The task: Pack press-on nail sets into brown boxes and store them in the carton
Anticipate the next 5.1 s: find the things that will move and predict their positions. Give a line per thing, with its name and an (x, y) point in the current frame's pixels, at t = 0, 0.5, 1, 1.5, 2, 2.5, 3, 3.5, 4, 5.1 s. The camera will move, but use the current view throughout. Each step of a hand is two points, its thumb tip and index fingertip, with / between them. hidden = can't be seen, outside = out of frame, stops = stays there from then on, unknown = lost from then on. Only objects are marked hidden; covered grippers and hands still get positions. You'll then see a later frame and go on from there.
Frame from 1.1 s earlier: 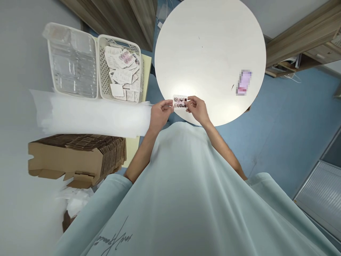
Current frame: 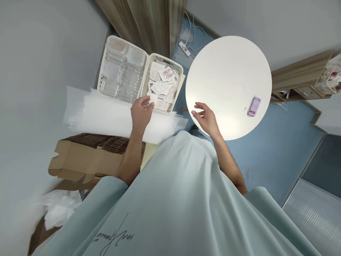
white card of press-on nails: (200, 114) (200, 114) (200, 114) (200, 114) (200, 114) (200, 114) (200, 114) (200, 114) (197, 114) (230, 125)
clear hinged plastic case: hidden hidden (117, 73) (196, 107) (231, 124) (236, 131) (232, 127) (211, 120) (193, 124) (217, 121)
left hand: (154, 103)/(150, 97) (125, 79)/(108, 68) (135, 77)/(113, 67) (203, 116)/(191, 95) (237, 134)/(227, 115) (241, 140)/(231, 121) (229, 116)/(221, 118) (209, 116)/(207, 116) (190, 120)/(187, 120) (219, 115)/(216, 114)
right hand: (191, 111)/(193, 103) (178, 108)/(182, 103) (183, 108)/(185, 105) (202, 116)/(200, 98) (237, 132)/(228, 112) (243, 139)/(233, 119) (244, 139)/(233, 126) (227, 131)/(222, 120) (199, 118)/(200, 111) (236, 128)/(235, 122)

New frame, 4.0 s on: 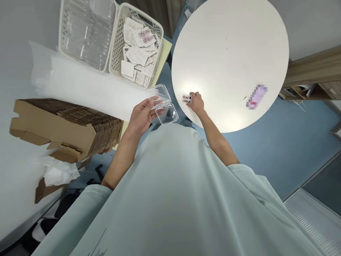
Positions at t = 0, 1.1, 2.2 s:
white card of press-on nails: (186, 99) (209, 112) (198, 121)
clear hinged plastic case: (163, 105) (196, 105) (201, 111)
left hand: (155, 96)/(158, 98) (195, 97)/(196, 97) (199, 102)/(201, 101)
right hand: (188, 103)/(189, 95) (212, 115)/(215, 108) (201, 122)/(200, 119)

